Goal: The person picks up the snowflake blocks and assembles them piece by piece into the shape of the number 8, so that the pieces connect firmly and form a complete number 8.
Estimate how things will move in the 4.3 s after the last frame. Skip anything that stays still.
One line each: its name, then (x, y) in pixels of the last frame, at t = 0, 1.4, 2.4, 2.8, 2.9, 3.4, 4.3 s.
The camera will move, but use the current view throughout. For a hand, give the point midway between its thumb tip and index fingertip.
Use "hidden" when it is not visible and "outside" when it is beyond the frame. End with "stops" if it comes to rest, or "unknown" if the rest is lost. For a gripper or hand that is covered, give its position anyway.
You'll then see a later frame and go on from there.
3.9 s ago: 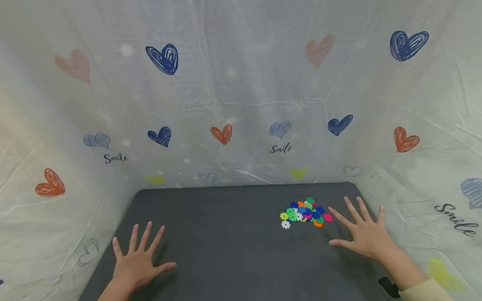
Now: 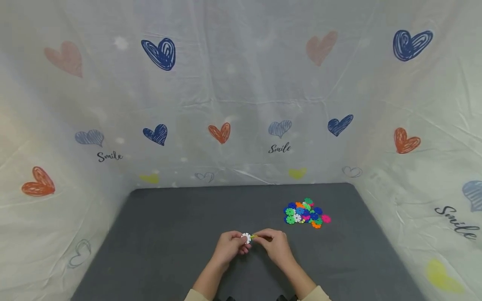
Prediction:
yellow snowflake block: (254, 237) (255, 244) (259, 244) (253, 242) (251, 243) (246, 240) (244, 239)
green snowflake block: (290, 220) (290, 220) (290, 220) (289, 220) (289, 221) (288, 221) (265, 232)
right hand: (251, 238) (252, 246) (258, 245) (277, 226) (282, 221) (284, 222) (262, 232)

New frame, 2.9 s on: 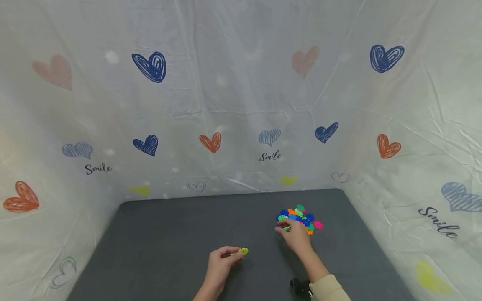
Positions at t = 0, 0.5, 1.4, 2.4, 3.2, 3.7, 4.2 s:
green snowflake block: (282, 227) (281, 228) (258, 240) (246, 248) (246, 245) (247, 251) (243, 250)
right hand: (274, 228) (277, 229) (255, 240) (245, 243) (247, 242) (248, 247) (272, 224)

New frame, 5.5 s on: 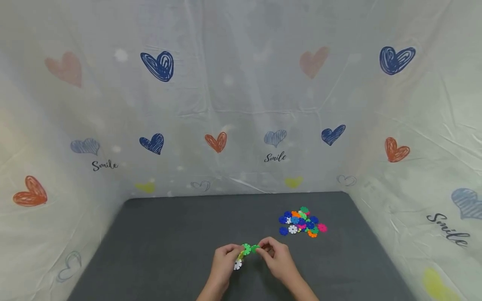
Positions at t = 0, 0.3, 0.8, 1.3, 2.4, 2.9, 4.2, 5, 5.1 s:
white snowflake block: (238, 264) (237, 265) (239, 266) (237, 268) (236, 268) (235, 267) (240, 270) (250, 279) (249, 278)
yellow snowflake block: (241, 256) (241, 257) (243, 259) (240, 261) (238, 260) (238, 259) (242, 262) (247, 270) (246, 270)
green snowflake block: (246, 249) (247, 250) (249, 253) (246, 256) (242, 252) (243, 251) (245, 254) (243, 261) (243, 261)
dark blue snowflake block: (284, 231) (284, 231) (284, 231) (284, 231) (277, 235) (255, 243) (255, 244) (249, 245) (248, 245)
right hand: (256, 249) (256, 250) (257, 253) (253, 254) (273, 238) (253, 240) (254, 240) (272, 230) (281, 228)

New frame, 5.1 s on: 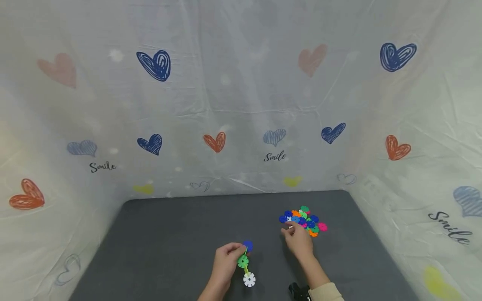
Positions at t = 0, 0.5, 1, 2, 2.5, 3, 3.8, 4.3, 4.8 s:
white snowflake block: (249, 279) (249, 280) (246, 280) (233, 279) (251, 281) (252, 280) (249, 279) (246, 277) (238, 280)
yellow snowflake block: (246, 271) (246, 271) (243, 271) (233, 269) (246, 273) (247, 274) (243, 272) (241, 270) (235, 271)
green snowflake block: (243, 262) (243, 262) (241, 262) (235, 261) (240, 266) (240, 266) (237, 265) (234, 263) (232, 262)
green snowflake block: (246, 253) (246, 253) (244, 253) (240, 253) (242, 257) (240, 256) (238, 254) stops
dark blue snowflake block: (248, 246) (248, 247) (247, 246) (245, 248) (246, 250) (243, 248) (240, 247) stops
white snowflake block: (291, 227) (291, 232) (271, 245) (251, 245) (250, 244) (246, 241) (243, 240) (241, 239) (244, 242)
purple snowflake block: hidden hidden (295, 232) (295, 232) (295, 232) (295, 232) (293, 238) (286, 235) (259, 240)
left hand: (245, 248) (245, 249) (243, 248) (241, 248) (244, 250) (241, 247) (239, 246) stops
right hand: (281, 228) (289, 233) (268, 245) (251, 249) (258, 241) (288, 232) (289, 241) (278, 239) (256, 235)

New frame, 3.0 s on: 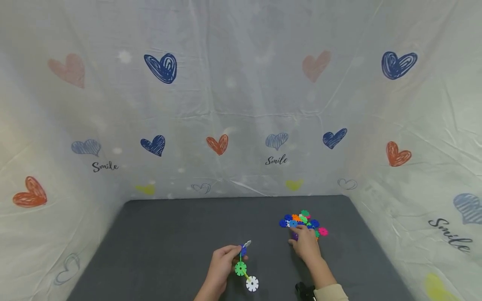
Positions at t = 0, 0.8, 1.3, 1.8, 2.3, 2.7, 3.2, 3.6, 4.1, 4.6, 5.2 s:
white snowflake block: (252, 283) (249, 282) (246, 280) (239, 282) (237, 284) (238, 286) (240, 285) (239, 284) (241, 288) (244, 288) (255, 287)
yellow snowflake block: (247, 277) (244, 275) (241, 273) (236, 274) (236, 275) (238, 276) (238, 275) (238, 275) (239, 278) (241, 278) (250, 278)
purple snowflake block: (294, 236) (294, 242) (287, 238) (260, 242) (256, 245) (259, 246) (259, 246) (260, 245) (259, 248) (258, 249) (257, 241)
right hand: (289, 235) (289, 244) (279, 242) (257, 238) (252, 240) (254, 241) stops

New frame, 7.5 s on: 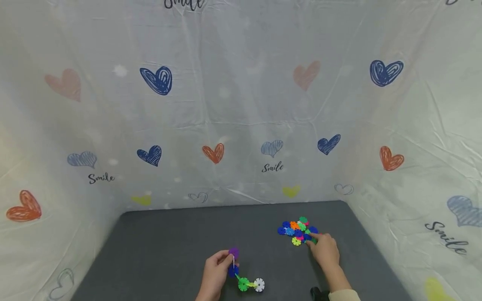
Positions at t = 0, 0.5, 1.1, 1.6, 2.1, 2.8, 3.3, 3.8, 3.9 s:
white snowflake block: (259, 285) (256, 291) (251, 299) outside outside outside outside (265, 279) (265, 278)
yellow snowflake block: (252, 284) (249, 290) (244, 294) (240, 297) (238, 299) outside (253, 291) (258, 281) (257, 280)
green snowflake block: (243, 284) (241, 287) (236, 289) (234, 290) (232, 292) (240, 297) (245, 298) (250, 283) (250, 282)
green snowflake block: (238, 278) (236, 278) (234, 278) (234, 279) (232, 280) (238, 286) (242, 290) (243, 279) (242, 278)
dark blue snowflake block: (233, 271) (233, 269) (236, 268) (237, 269) (234, 270) (239, 276) (239, 282) (237, 273) (236, 273)
white snowflake block: (233, 263) (234, 260) (237, 259) (239, 260) (237, 262) (242, 267) (241, 272) (235, 264) (234, 263)
purple snowflake block: (233, 253) (236, 252) (242, 252) (244, 253) (241, 256) (247, 260) (246, 265) (236, 256) (235, 256)
dark blue snowflake block: (307, 237) (291, 235) (252, 251) (253, 251) (250, 256) (253, 257) (252, 258) (239, 248) (238, 248)
left hand: (233, 255) (234, 254) (238, 252) (239, 253) (238, 255) (243, 260) (244, 262) (233, 256) (232, 255)
right hand: (308, 239) (290, 238) (251, 253) (251, 254) (248, 260) (251, 260) (257, 257) (303, 238) (313, 236)

